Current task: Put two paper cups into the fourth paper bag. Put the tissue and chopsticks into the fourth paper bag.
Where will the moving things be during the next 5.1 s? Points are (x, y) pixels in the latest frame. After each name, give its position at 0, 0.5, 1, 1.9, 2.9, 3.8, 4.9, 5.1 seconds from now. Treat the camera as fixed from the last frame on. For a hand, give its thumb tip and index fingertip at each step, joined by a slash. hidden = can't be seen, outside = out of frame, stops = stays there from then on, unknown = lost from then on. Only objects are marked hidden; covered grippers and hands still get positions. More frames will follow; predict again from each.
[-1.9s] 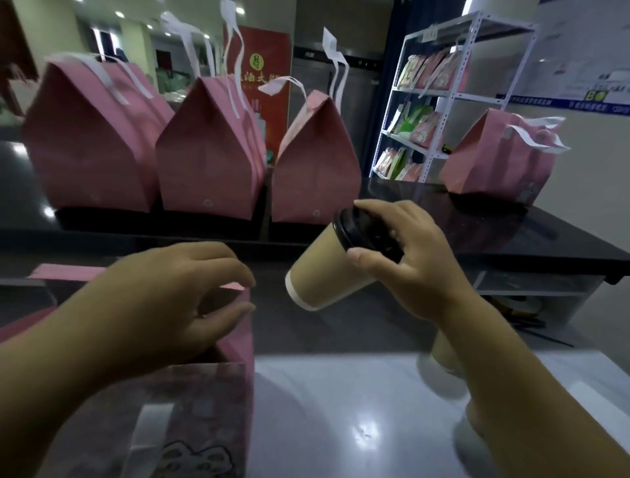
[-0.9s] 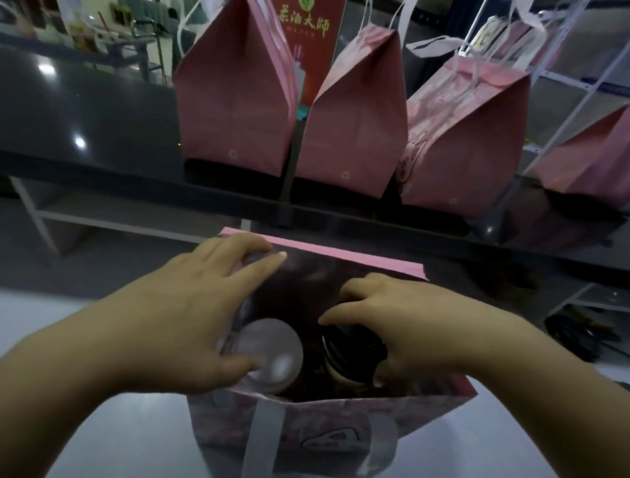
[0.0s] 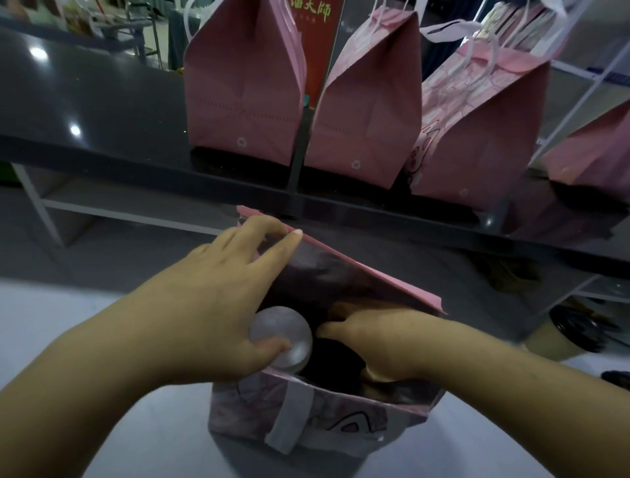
pink bag with cat print: (325, 384) (346, 368) stops
black chopsticks: outside outside outside outside outside outside (589, 333) (586, 334)
left hand: (300, 355)/(309, 221) (400, 309)/(384, 259) outside outside outside outside (626, 378)/(623, 373) (628, 377)/(624, 371)
right hand: (356, 364)/(308, 330) (477, 330)/(451, 284) outside outside outside outside (624, 345)/(603, 329) (618, 343)/(595, 328)

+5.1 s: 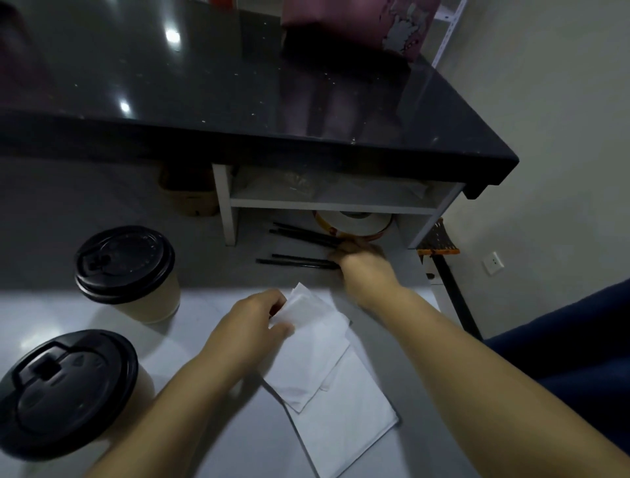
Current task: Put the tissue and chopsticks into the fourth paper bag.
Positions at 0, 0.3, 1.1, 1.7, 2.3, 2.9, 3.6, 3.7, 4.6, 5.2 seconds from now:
white tissue: (305, 345) (305, 351) outside hidden hidden hidden hidden hidden hidden hidden
black chopsticks: (307, 262) (326, 278) (308, 358) hidden hidden hidden hidden hidden hidden hidden
left hand: (293, 323)/(289, 315) (285, 329)/(285, 314) (186, 450)/(208, 450) unknown
right hand: (346, 270)/(328, 253) (365, 293)/(359, 284) (364, 373)/(352, 367) unknown

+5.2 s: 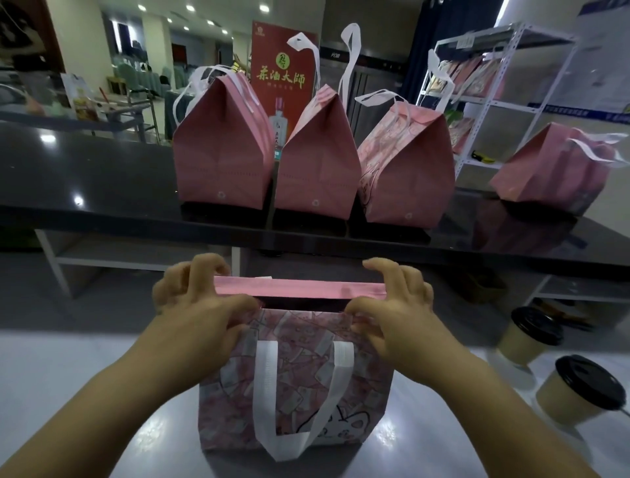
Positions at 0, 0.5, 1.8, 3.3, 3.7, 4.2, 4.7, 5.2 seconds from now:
pink bag with cat print: (295, 367) (291, 369) (292, 377) (468, 316) (622, 254) (567, 216) (509, 203) (477, 188)
left hand: (247, 331)/(259, 312) (239, 331)/(246, 310) (259, 319)/(258, 312) (375, 235)/(392, 217) (586, 218)/(598, 199) (573, 236)/(569, 218) (508, 218)/(511, 196) (481, 197)/(470, 190)
right hand: (351, 323)/(343, 312) (357, 318)/(361, 311) (346, 318)/(344, 313) (596, 251)/(603, 240) outside outside (564, 216)/(567, 190) (519, 198)/(522, 185)

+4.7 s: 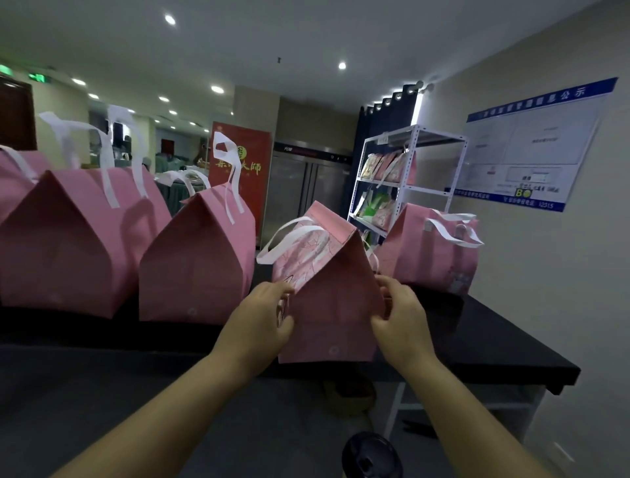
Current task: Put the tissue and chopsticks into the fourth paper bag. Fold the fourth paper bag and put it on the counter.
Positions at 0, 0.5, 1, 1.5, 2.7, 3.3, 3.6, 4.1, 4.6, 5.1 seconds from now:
pink bag with cat print: (325, 291) (303, 271) (297, 266) stops
left hand: (290, 315)/(294, 285) (274, 286)/(269, 277) (139, 334)/(132, 314) unknown
right hand: (369, 308)/(368, 277) (333, 285)/(339, 269) (235, 283)/(241, 278) outside unknown

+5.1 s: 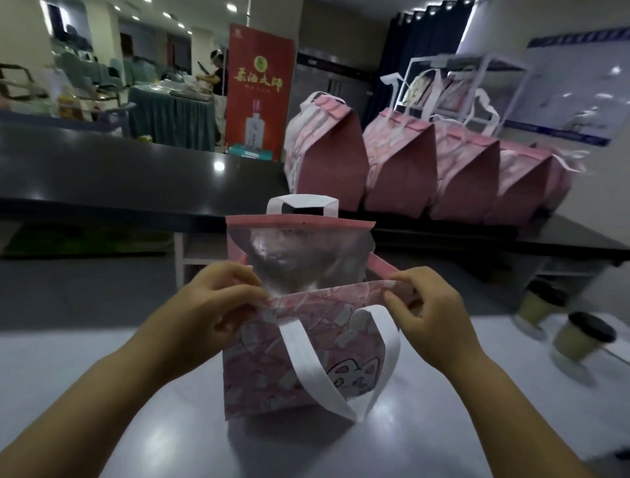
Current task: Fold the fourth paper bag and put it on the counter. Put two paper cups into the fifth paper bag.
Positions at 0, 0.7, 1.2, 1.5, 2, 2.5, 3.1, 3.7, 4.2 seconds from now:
pink bag with cat print: (305, 320) (368, 305) (360, 315) (364, 320) (363, 329) (372, 320) (381, 297) stops
brown paper cup with black lid: (583, 337) (583, 337) (583, 337) (583, 337) (583, 337) (583, 337) (584, 336) (585, 335) (592, 272)
left hand: (251, 329)/(263, 307) (362, 249)/(360, 244) (339, 262)/(328, 229) (357, 271)/(357, 236) (365, 278)/(360, 252) (400, 250)/(389, 223) (604, 306)/(583, 289) (560, 327)/(544, 318) (592, 267)/(564, 257)
right hand: (386, 294)/(388, 282) (442, 250)/(445, 249) (445, 273)/(431, 254) (460, 275)/(445, 263) (455, 281)/(438, 266) (474, 248)/(474, 240) (593, 311)/(594, 304) (584, 324)/(581, 308) (618, 262)/(589, 239)

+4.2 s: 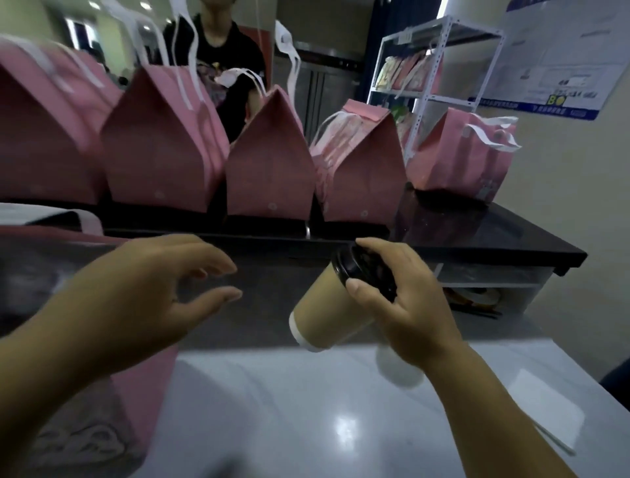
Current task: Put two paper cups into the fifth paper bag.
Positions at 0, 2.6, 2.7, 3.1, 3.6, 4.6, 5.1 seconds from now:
pink bag with cat print: (84, 384) hidden outside outside stops
brown paper cup with black lid: (337, 299) outside outside hidden hidden hidden hidden
brown paper cup with black lid: hidden hidden hidden hidden hidden (397, 323) (286, 252)
right hand: (354, 282)/(352, 239) outside outside outside (258, 321)/(254, 294) (394, 311)/(402, 284) (303, 224)/(293, 195)

